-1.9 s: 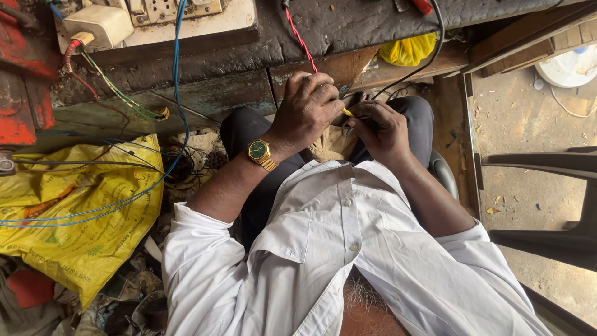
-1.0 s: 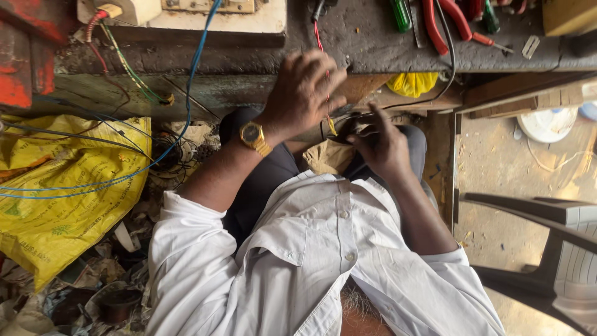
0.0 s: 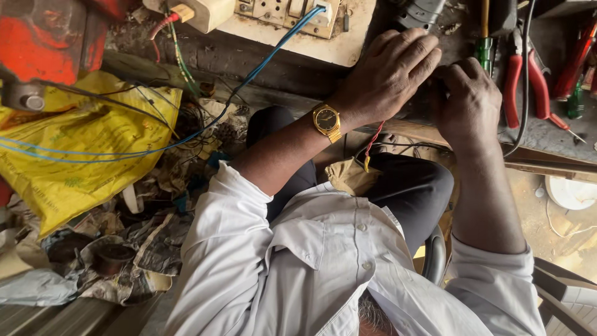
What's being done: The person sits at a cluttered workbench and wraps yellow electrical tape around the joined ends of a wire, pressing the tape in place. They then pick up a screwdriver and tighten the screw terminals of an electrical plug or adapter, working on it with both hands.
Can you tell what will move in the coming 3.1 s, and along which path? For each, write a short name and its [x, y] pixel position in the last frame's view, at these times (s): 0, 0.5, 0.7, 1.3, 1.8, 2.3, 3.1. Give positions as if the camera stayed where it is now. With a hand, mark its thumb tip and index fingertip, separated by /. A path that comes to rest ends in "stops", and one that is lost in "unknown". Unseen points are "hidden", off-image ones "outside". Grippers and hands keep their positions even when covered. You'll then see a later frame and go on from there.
left hand: [422, 77]/[437, 47] [417, 79]/[423, 57] [418, 85]/[422, 66] [422, 84]/[421, 71] [428, 84]/[425, 69] [392, 98]/[393, 86] [313, 34]/[315, 10]
right hand: [433, 87]/[438, 78] [459, 107]/[470, 113] [492, 93]/[498, 84] [484, 96]/[494, 91] [490, 89]/[492, 89] [487, 98]/[490, 101] [484, 107]/[482, 111]

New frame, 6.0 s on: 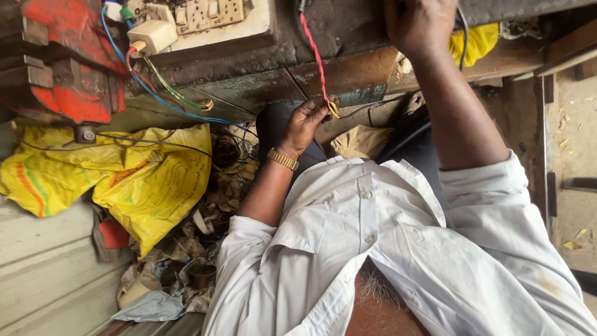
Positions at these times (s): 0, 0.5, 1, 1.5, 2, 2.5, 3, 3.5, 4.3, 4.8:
red twisted wire with yellow taped joint: [318, 61] [323, 75] [300, 59] [308, 46] [302, 42] stops
black three-pin plug with cord: hidden hidden hidden hidden hidden [232, 42] outside outside outside outside
left hand: [334, 98]/[342, 86] [344, 116]/[351, 107] [316, 101]/[322, 94] [288, 114]/[290, 109] [278, 87]/[279, 75] [237, 61]/[229, 32] [220, 8]/outside [230, 5]/outside [234, 6]/outside outside

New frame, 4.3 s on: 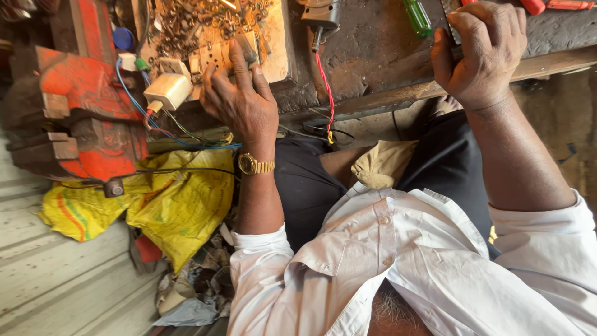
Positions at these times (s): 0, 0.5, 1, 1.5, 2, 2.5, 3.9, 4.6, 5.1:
immersion heater with dark grey handle: [322, 12] [322, 12] [322, 12] [322, 12] [322, 12] [322, 12] [374, 2] stops
red twisted wire with yellow taped joint: [330, 95] [330, 95] [330, 95] [330, 95] [330, 95] [330, 95] [358, 95] [356, 90] [361, 91]
left hand: [257, 67]/[234, 42] [247, 74]/[223, 47] [245, 77]/[233, 46] [247, 67]/[235, 44] [258, 55]/[243, 41] [256, 53]/[243, 42] outside outside outside
right hand: [454, 38]/[455, 28] [440, 28]/[451, 14] [387, 28]/[397, 1] outside outside outside outside outside outside

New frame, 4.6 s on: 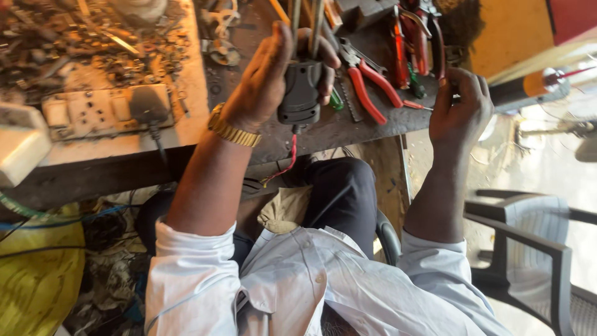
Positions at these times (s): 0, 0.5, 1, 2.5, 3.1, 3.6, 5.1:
immersion heater with dark grey handle: [301, 91] [302, 91] [304, 83] [307, 77] [298, 69] [301, 47] [300, 51]
red twisted wire with yellow taped joint: [290, 164] [293, 165] [295, 160] [292, 157] [293, 152] [309, 131] [315, 138]
short green-handled screwdriver: [415, 84] [413, 76] [439, 112] [340, 97] [326, 80] outside outside
left hand: [276, 28]/[333, 66] [279, 28]/[333, 65] [280, 23]/[336, 56] [289, 16]/[338, 46] [269, 3]/[325, 32] outside/[314, 2] outside/[310, 9]
right hand: [449, 84]/[448, 76] [416, 94]/[423, 83] [452, 128]/[475, 115] [350, 98]/[368, 76] [350, 94]/[384, 70] [352, 21]/outside [353, 6]/outside

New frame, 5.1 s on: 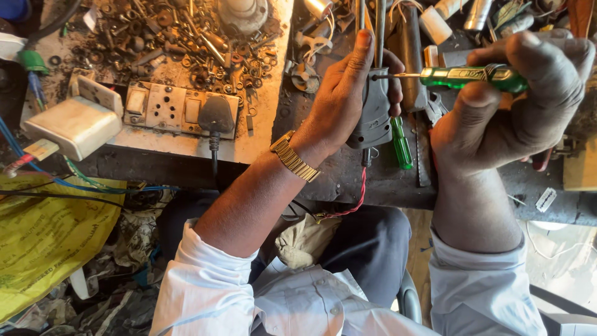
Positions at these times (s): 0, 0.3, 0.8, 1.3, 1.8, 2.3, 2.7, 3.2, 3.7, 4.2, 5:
immersion heater with dark grey handle: [372, 110] [374, 110] [374, 111] [374, 116] [368, 110] [362, 108] [368, 119] [368, 119] [354, 108] [377, 79] [370, 87]
red twisted wire with yellow taped joint: [358, 203] [360, 203] [360, 203] [354, 208] [353, 205] [353, 205] [359, 210] [359, 210] [348, 200] [355, 187] [354, 195]
short green-handled screwdriver: [462, 77] [451, 89] [464, 78] [447, 77] [437, 74] [415, 83] [415, 76] [419, 82] [435, 76] [456, 67] [422, 66]
left hand: [359, 36]/[399, 72] [363, 40]/[400, 74] [363, 38]/[402, 74] [372, 44]/[402, 85] [377, 46]/[385, 63] [371, 51]/[351, 15] [388, 136]/[360, 78] [268, 145]/[201, 78] [374, 93]/[351, 47] [410, 61]/[382, 48] [398, 62]/[377, 57]
right hand: [458, 99]/[509, 43] [441, 107]/[493, 58] [472, 98]/[534, 49] [436, 84]/[496, 39] [449, 66]/[469, 41] [418, 75]/[430, 66] [412, 86]/[424, 73] [416, 91]/[427, 76] [383, 93]/[416, 62] [455, 65]/[488, 35] [407, 69]/[452, 43]

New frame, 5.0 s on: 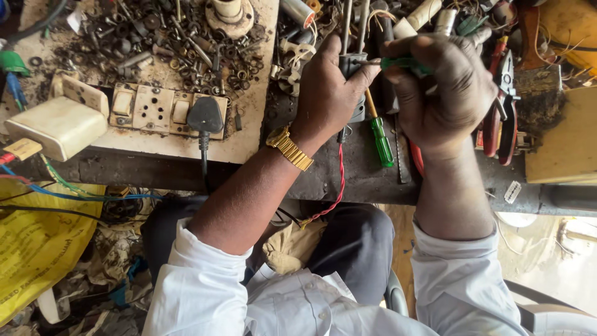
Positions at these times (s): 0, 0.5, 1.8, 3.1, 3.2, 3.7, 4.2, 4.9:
short green-handled screwdriver: [399, 63] [395, 67] [410, 70] [413, 76] [410, 77] [418, 76] [410, 77] [409, 82]
left hand: [376, 65]/[357, 61] [375, 51]/[355, 43] [363, 60]/[352, 55] [378, 54]/[358, 43] [376, 54]/[357, 42] [378, 52]/[358, 49] [379, 53]/[360, 49] [382, 52]/[361, 39]
right hand: [387, 67]/[423, 43] [393, 74]/[419, 46] [387, 61]/[422, 49] [409, 75]/[431, 60] [405, 77]/[425, 64] [386, 71]/[441, 46] [392, 68]/[438, 44] [387, 84]/[433, 54]

